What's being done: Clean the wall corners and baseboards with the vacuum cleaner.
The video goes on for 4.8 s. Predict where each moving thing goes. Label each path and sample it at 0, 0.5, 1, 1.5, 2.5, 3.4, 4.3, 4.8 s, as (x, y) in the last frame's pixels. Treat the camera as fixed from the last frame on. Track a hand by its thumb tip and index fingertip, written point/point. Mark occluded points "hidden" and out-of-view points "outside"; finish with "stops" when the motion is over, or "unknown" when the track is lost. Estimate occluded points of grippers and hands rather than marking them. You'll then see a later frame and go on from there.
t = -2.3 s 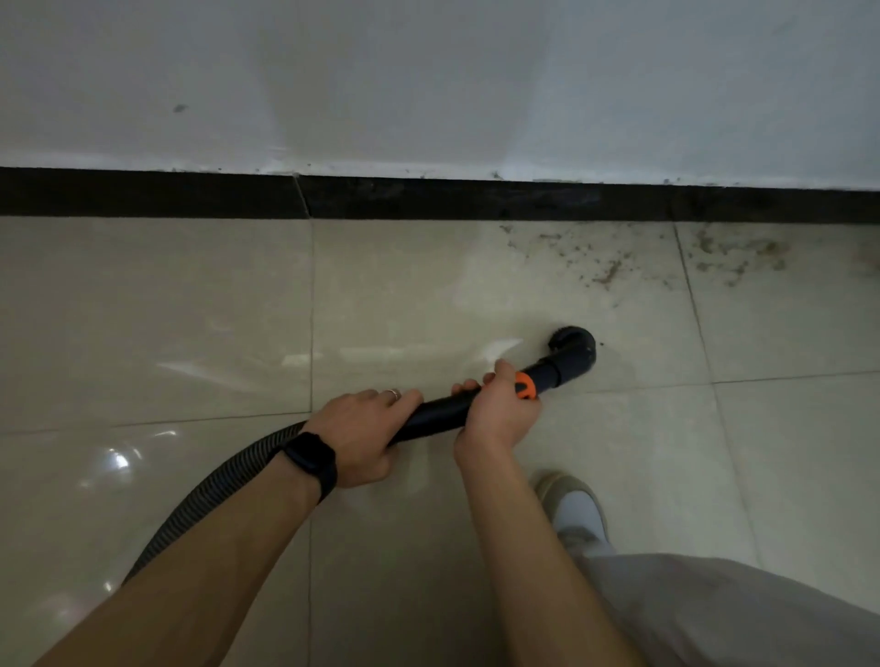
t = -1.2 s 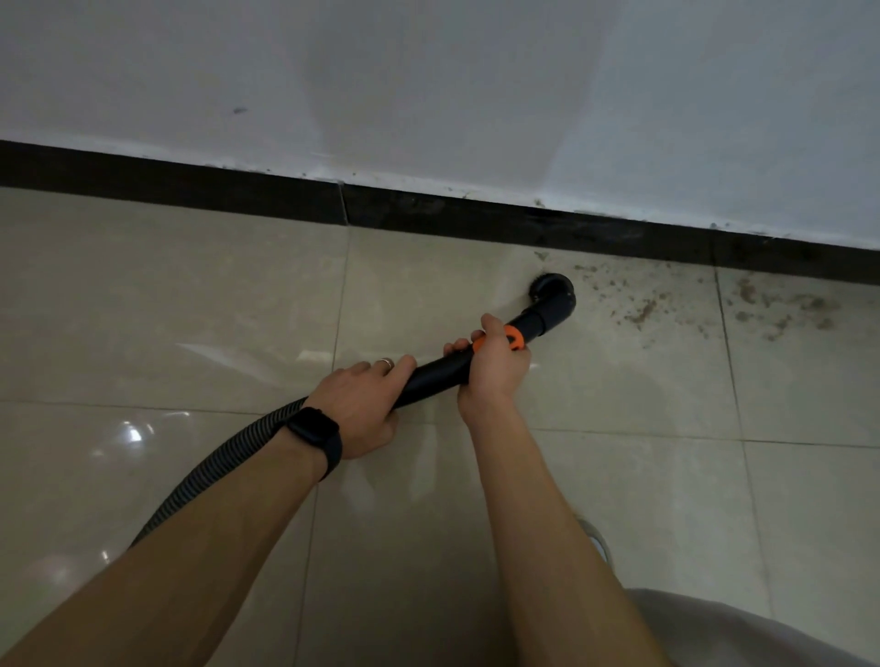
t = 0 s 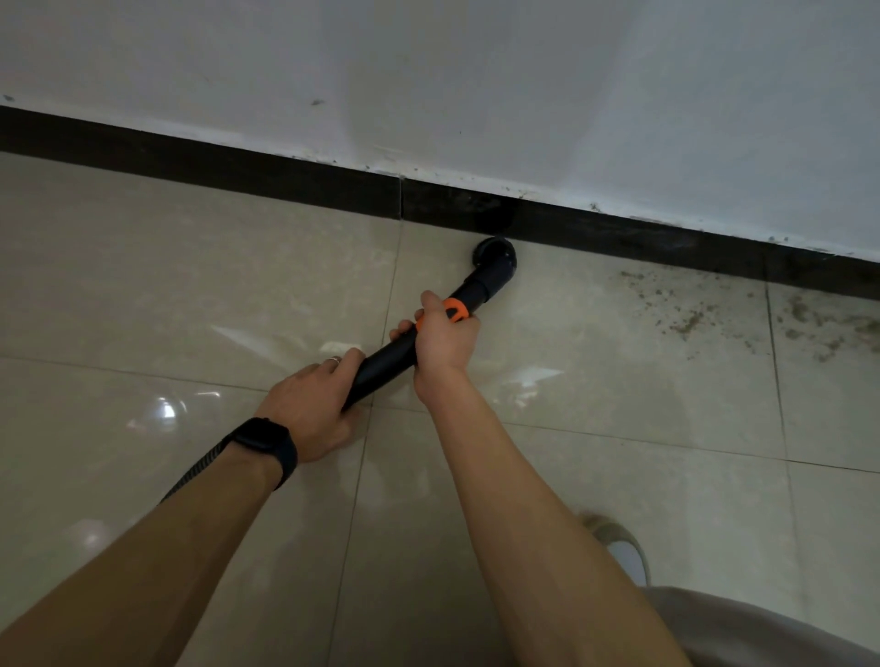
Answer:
black vacuum hose and wand with orange collar: (390, 360) (501, 406) (523, 377) (526, 355) (420, 368) (543, 376) (533, 341) (399, 348)
left hand: (355, 403)/(358, 368) (453, 425)/(472, 392) (478, 401)/(492, 368) (485, 380)/(496, 350) (376, 409)/(386, 369) (498, 397)/(514, 364) (490, 367)/(501, 338) (364, 389)/(367, 355)
right hand: (420, 299)/(438, 306) (547, 362)/(559, 376) (563, 330)/(577, 340) (561, 303)/(574, 311) (454, 312)/(467, 319) (582, 330)/(593, 340) (567, 292)/(577, 300) (433, 284)/(450, 294)

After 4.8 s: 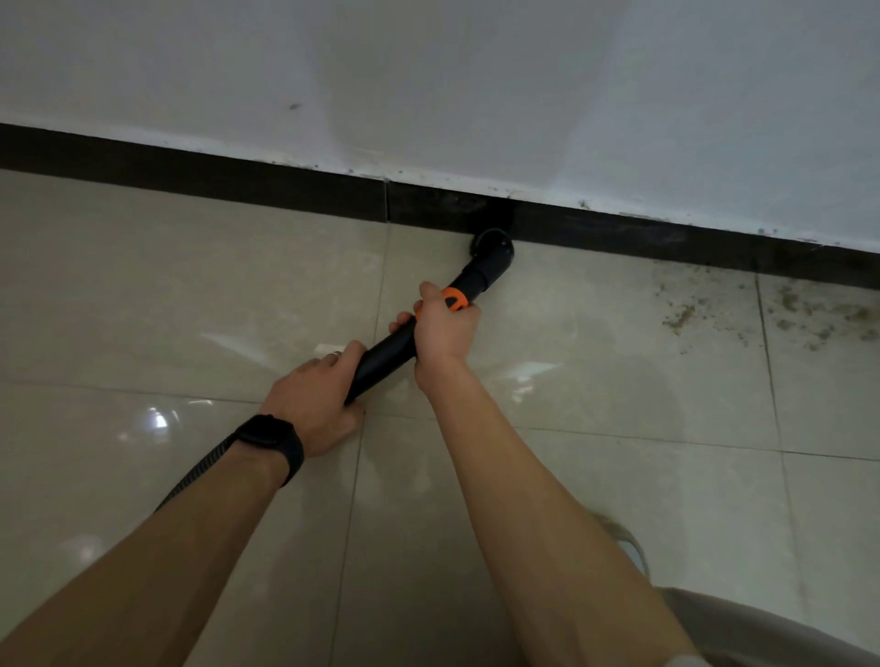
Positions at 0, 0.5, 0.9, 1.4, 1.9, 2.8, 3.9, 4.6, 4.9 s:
black vacuum hose and wand with orange collar: (389, 355) (498, 409) (566, 425) (568, 397) (561, 374) (557, 333) (129, 410) hidden hidden
left hand: (355, 398)/(357, 364) (445, 424)/(469, 392) (516, 431)/(539, 406) (517, 409)/(538, 382) (512, 391)/(530, 363) (513, 356)/(526, 330) (71, 511)/(59, 468) unknown
right hand: (421, 289)/(439, 298) (546, 368)/(553, 377) (615, 392)/(625, 404) (611, 357)/(620, 368) (601, 330)/(611, 338) (589, 288)/(599, 294) (167, 300)/(176, 312) unknown

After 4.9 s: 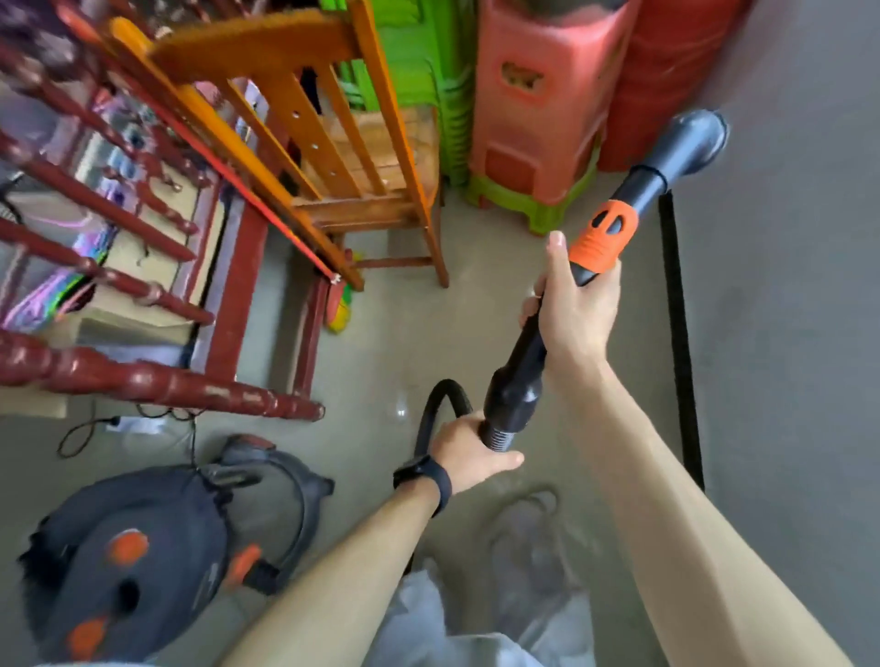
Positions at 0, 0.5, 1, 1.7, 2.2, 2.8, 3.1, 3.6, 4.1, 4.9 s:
black vacuum hose and wand with orange collar: (525, 360) (459, 569) outside outside (545, 614) (546, 555) (555, 563) (560, 569) (571, 569) (589, 572)
left hand: (526, 460)/(505, 451) (336, 613)/(353, 590) outside outside (521, 609)/(528, 602) (536, 556)/(530, 543) (540, 567)/(539, 559) (544, 575)/(545, 567) (556, 574)/(557, 567) (572, 570)/(577, 562)
right hand: (551, 237)/(565, 263) (524, 500)/(518, 529) outside outside (586, 611)/(577, 611) (587, 565)/(577, 562) (586, 560)/(584, 562) (593, 569)/(592, 574) (600, 562)/(601, 569) (625, 570)/(622, 577)

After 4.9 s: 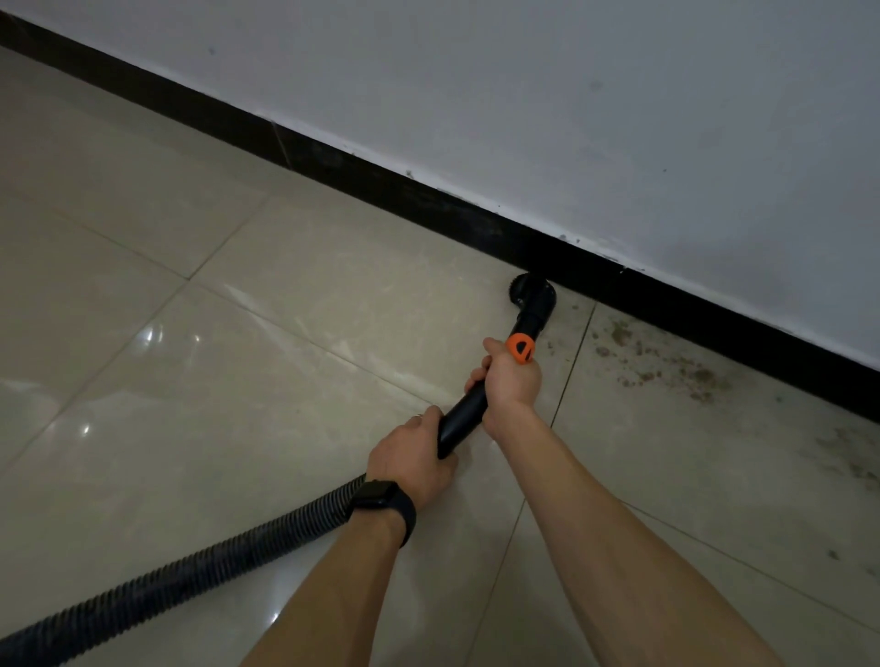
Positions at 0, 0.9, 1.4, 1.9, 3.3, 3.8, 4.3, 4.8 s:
black vacuum hose and wand with orange collar: (465, 415) (406, 445) (427, 504) (465, 495) (495, 413) (469, 393) (426, 461) (467, 479)
left hand: (450, 449)/(441, 430) (391, 497)/(386, 484) (403, 553)/(400, 530) (442, 540)/(435, 513) (475, 454)/(467, 433) (460, 439)/(456, 427) (405, 506)/(403, 488) (437, 516)/(437, 496)
right hand: (480, 347)/(488, 357) (424, 373)/(435, 378) (453, 439)/(462, 436) (483, 433)/(492, 432) (505, 359)/(514, 359) (482, 335)/(493, 333) (452, 399)/(467, 396) (492, 422)/(502, 420)

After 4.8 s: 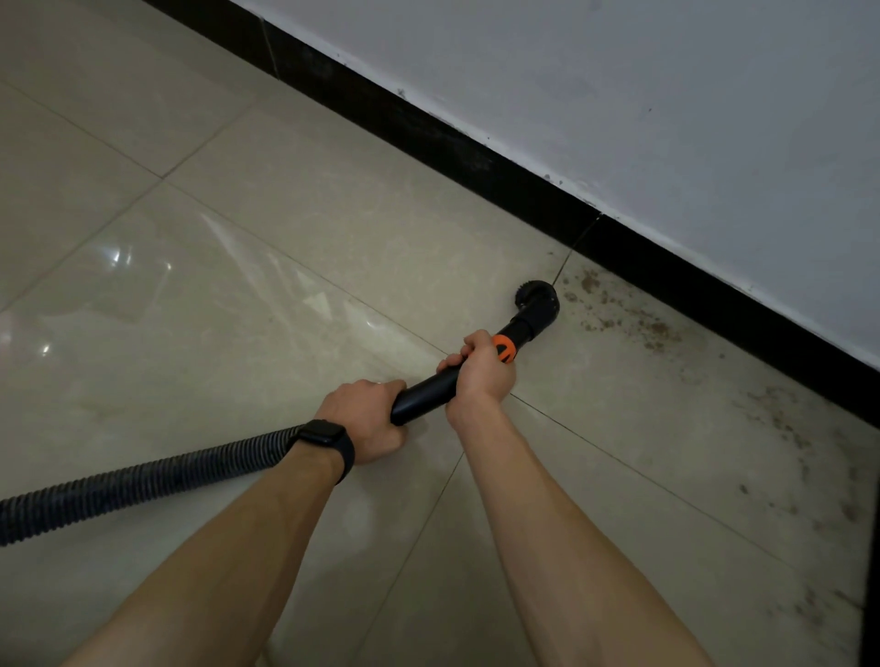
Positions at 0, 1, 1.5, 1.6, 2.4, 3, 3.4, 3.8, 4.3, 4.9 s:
black vacuum hose and wand with orange collar: (429, 393) (467, 350) (471, 336) (471, 337) (418, 415) (447, 429) (447, 399) (473, 368) (483, 340) (435, 418)
left hand: (397, 424)/(399, 407) (450, 375)/(445, 343) (453, 359)/(446, 337) (454, 360)/(447, 337) (406, 440)/(390, 417) (429, 456)/(419, 433) (431, 425)/(419, 402) (460, 393)/(445, 374) (472, 368)/(456, 351) (420, 446)/(408, 423)
right hand: (458, 343)/(468, 344) (493, 298)/(500, 303) (522, 267)/(507, 286) (522, 266)/(507, 288) (504, 351)/(471, 367) (514, 359)/(501, 376) (502, 332)/(493, 347) (521, 303)/(512, 318) (517, 273)/(512, 288) (497, 348)/(486, 365)

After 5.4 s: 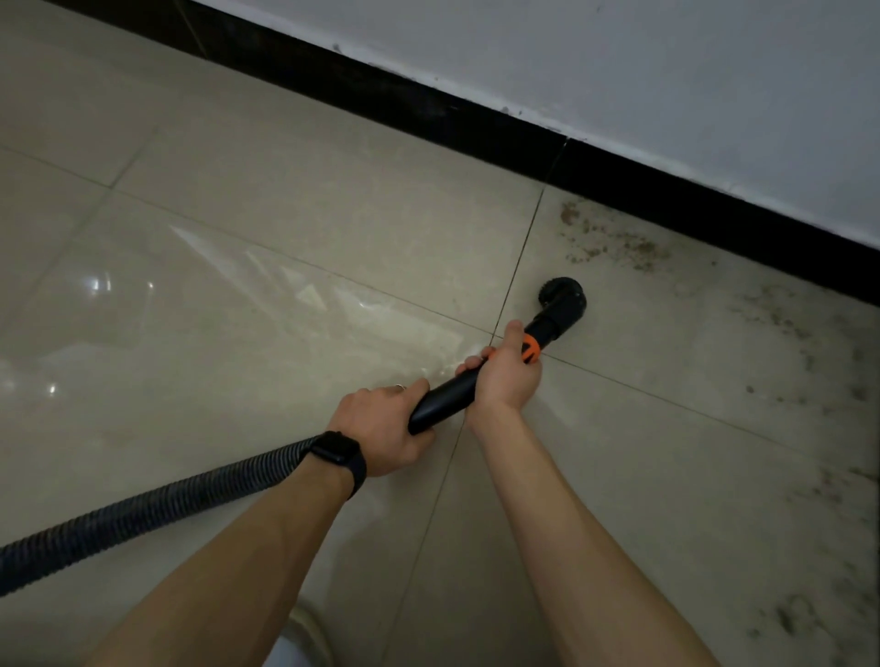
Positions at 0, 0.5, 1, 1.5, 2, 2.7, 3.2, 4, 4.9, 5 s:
black vacuum hose and wand with orange collar: (447, 399) (360, 430) (311, 447) (482, 384) (488, 365) (499, 323) (480, 298) (475, 374) (502, 343) (502, 340)
left hand: (430, 428)/(419, 406) (349, 466)/(335, 441) (299, 485)/(284, 461) (466, 410)/(453, 387) (475, 389)/(459, 370) (487, 348)/(471, 332) (478, 324)/(460, 315) (458, 401)/(449, 377) (485, 368)/(474, 348) (486, 365)/(475, 343)
right hand: (504, 324)/(498, 342) (416, 342)/(413, 361) (379, 354)/(376, 376) (531, 310)/(523, 331) (528, 290)/(520, 311) (534, 249)/(527, 271) (518, 218)/(507, 241) (534, 304)/(526, 320) (549, 272)/(541, 288) (549, 269)/(541, 285)

